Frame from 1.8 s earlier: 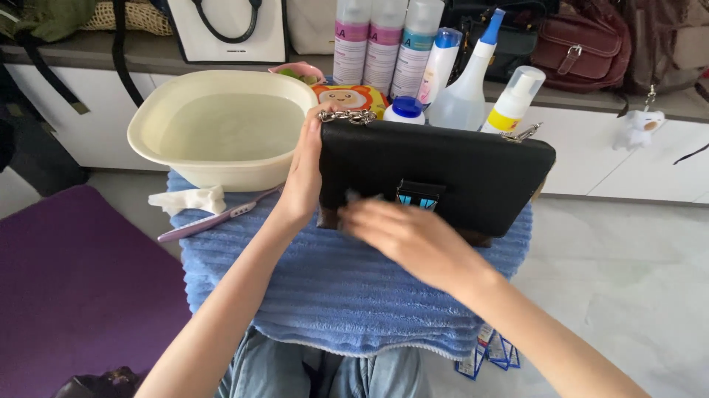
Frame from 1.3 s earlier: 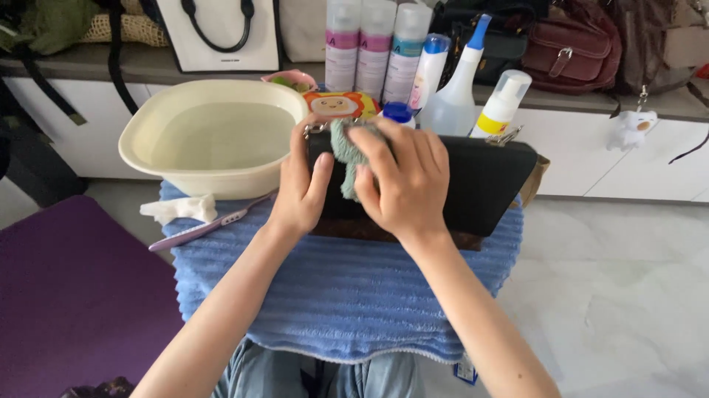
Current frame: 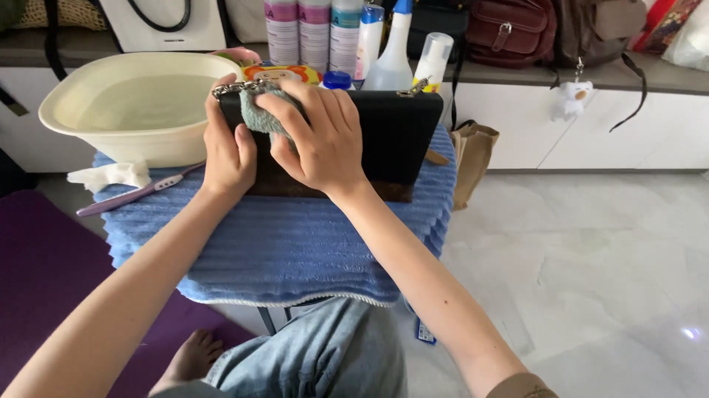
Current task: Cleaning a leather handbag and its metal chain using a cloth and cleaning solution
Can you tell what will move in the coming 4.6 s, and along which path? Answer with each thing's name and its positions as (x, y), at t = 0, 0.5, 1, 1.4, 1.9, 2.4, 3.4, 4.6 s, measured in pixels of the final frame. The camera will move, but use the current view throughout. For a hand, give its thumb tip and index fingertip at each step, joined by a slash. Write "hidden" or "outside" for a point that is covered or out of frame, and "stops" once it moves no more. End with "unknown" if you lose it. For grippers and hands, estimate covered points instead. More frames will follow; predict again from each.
black and brown leather handbag with chain: (330, 144) (323, 146) (322, 139) (322, 136) (328, 121) (324, 113) stops
small green cloth: (266, 112) (258, 113) (361, 98) (277, 104) (381, 169) (289, 84) (265, 187) (212, 177)
left hand: (240, 125)/(224, 72) (235, 120)/(226, 78) (230, 113)/(215, 72) (233, 106)/(225, 70) (262, 55)/(265, 53) (273, 28)/(278, 47) (244, 38)/(255, 47) (248, 42)/(255, 46)
right hand: (277, 130)/(262, 97) (268, 125)/(256, 94) (354, 93)/(366, 79) (262, 109)/(291, 75) (389, 176)/(379, 159) (298, 101)/(284, 88) (291, 182)/(261, 183) (231, 188)/(211, 187)

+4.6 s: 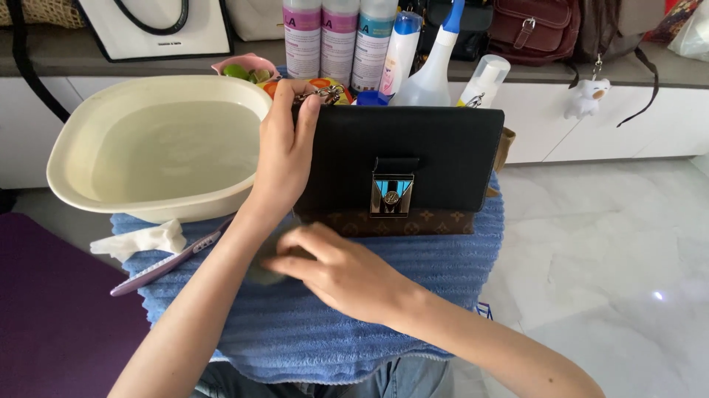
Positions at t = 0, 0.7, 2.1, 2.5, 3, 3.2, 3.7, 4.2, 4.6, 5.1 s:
small green cloth: (277, 254) (428, 223) (358, 176) (395, 223) (363, 176) (357, 208) (415, 169) (422, 220) (489, 129) (399, 133)
left hand: (310, 95)/(313, 94) (314, 97)/(312, 100) (295, 118)/(302, 102) (294, 121)/(299, 105) (297, 125)/(302, 107) (299, 126)/(302, 106) (298, 124)/(302, 104) (300, 125)/(303, 107) (297, 125)/(303, 109) (292, 125)/(301, 112)
right hand: (298, 266)/(277, 266) (450, 246)/(430, 220) (367, 190)/(353, 187) (426, 209)/(418, 216) (371, 190)/(353, 189) (359, 238)/(341, 244) (431, 177)/(414, 163) (429, 224)/(420, 216) (506, 129)/(504, 108) (412, 127)/(401, 109)

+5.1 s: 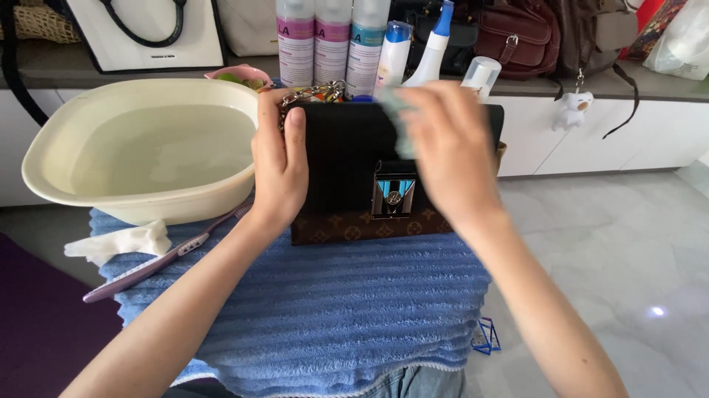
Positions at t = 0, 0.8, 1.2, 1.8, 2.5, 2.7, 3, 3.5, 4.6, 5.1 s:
black and brown leather handbag with chain: (393, 172) (399, 176) (395, 179) (402, 180) (378, 191) (368, 186) (369, 182) (372, 187) (378, 185) (381, 185)
small green cloth: (399, 119) (315, 223) (487, 139) (511, 201) (450, 262) (514, 225) (413, 229) (416, 297) (442, 278) (423, 230)
left hand: (288, 109)/(297, 98) (285, 115)/(303, 93) (307, 115)/(300, 93) (302, 120)/(301, 100) (316, 55)/(314, 47) (315, 67)/(332, 67) (341, 82)/(337, 72) (340, 88)/(344, 88) (332, 90)/(335, 80) (333, 91)/(334, 93)
right hand: (412, 113)/(401, 94) (340, 239)/(322, 242) (499, 150)/(479, 128) (509, 210)/(503, 186) (448, 244)/(438, 197) (512, 211)/(520, 183) (379, 274)/(409, 218) (434, 323)/(411, 286) (439, 288)/(448, 292) (417, 248)/(410, 239)

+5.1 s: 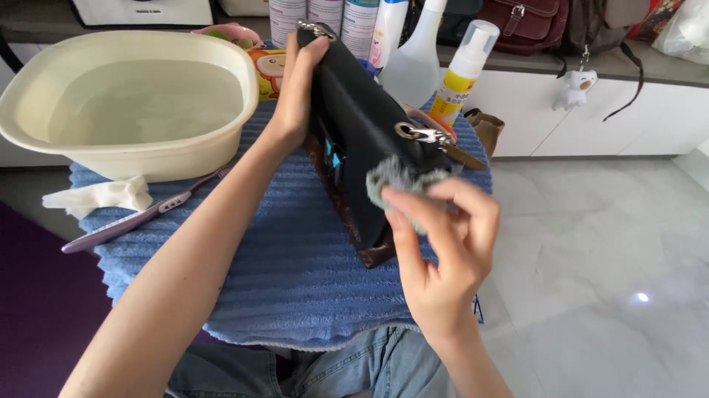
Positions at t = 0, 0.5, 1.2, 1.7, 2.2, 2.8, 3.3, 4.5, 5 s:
black and brown leather handbag with chain: (369, 149) (367, 148) (367, 149) (366, 150) (368, 149) (363, 154) (374, 151) (386, 152) (379, 148)
small green cloth: (403, 188) (432, 235) (397, 236) (418, 271) (385, 262) (424, 230) (431, 248) (297, 113) (311, 156)
left hand: (320, 44)/(323, 48) (316, 40)/(320, 45) (319, 44)/(322, 49) (316, 42)/(317, 52) (317, 43)/(304, 30) (317, 42)/(321, 49) (425, 221)/(338, 116) (301, 132)/(278, 102) (301, 149)/(282, 116)
right hand: (397, 207)/(390, 197) (432, 254)/(436, 245) (394, 245)/(394, 242) (426, 279)/(417, 266) (371, 257)/(369, 257) (414, 235)/(426, 226) (425, 261)/(421, 217) (307, 124)/(289, 71) (347, 145)/(306, 104)

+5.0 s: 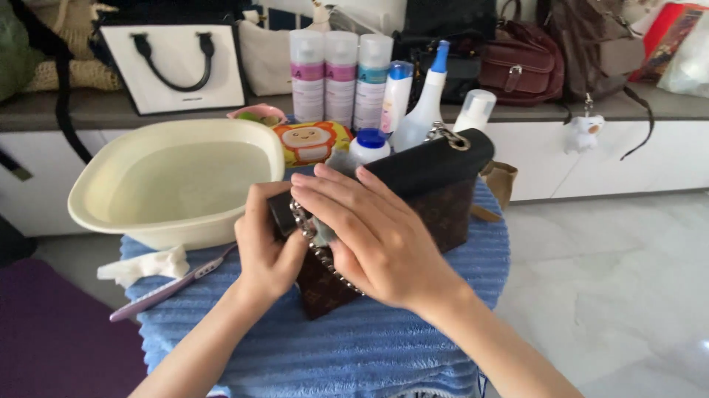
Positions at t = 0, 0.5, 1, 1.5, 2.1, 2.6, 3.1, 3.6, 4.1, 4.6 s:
black and brown leather handbag with chain: (382, 216) (384, 226) (377, 220) (375, 227) (378, 230) (375, 222) (365, 223) (369, 219) (370, 221) (375, 218)
small green cloth: (321, 229) (424, 175) (376, 199) (412, 176) (475, 140) (332, 282) (433, 255) (331, 263) (442, 212) (392, 256)
left hand: (313, 221)/(297, 194) (306, 211)/(290, 193) (304, 211)/(292, 191) (301, 215)/(289, 196) (298, 212)/(289, 191) (303, 209)/(283, 187) (302, 207)/(283, 183) (292, 206)/(278, 180) (290, 209)/(281, 186) (285, 211)/(279, 187)
right hand: (353, 216)/(314, 187) (415, 214)/(383, 195) (386, 192)/(365, 171) (428, 172)/(402, 152) (483, 155)/(463, 133) (323, 278)/(315, 273) (439, 256)/(422, 252) (331, 252)/(320, 238) (441, 205)/(442, 184) (401, 260)/(380, 248)

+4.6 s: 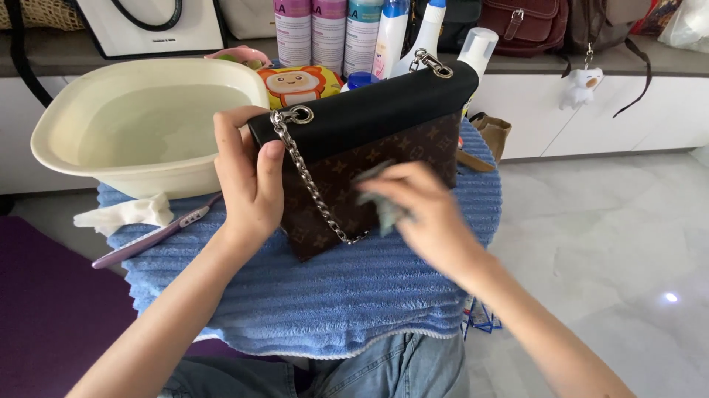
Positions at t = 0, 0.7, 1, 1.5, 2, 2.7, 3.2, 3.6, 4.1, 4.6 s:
black and brown leather handbag with chain: (366, 155) (363, 159) (369, 160) (395, 139) (383, 163) (381, 159) (379, 159) (389, 161) (400, 164) (400, 164)
small green cloth: (382, 197) (459, 119) (457, 172) (505, 205) (564, 179) (444, 264) (519, 139) (520, 141) (557, 222) (406, 310)
left hand: (269, 144)/(262, 120) (271, 148)/(263, 120) (286, 140)/(270, 111) (294, 57)/(287, 68) (301, 53)/(304, 78) (296, 58)/(296, 84) (294, 58)/(296, 80) (308, 68)/(287, 49) (407, 193)/(390, 170) (402, 318)/(400, 266)
right hand: (391, 202)/(370, 188) (451, 118)/(453, 107) (452, 172)/(448, 161) (490, 209)/(510, 172) (568, 176)/(534, 168) (450, 268)/(459, 254) (525, 161)/(518, 140) (525, 143)/(513, 134) (605, 208)/(569, 145) (446, 322)/(410, 252)

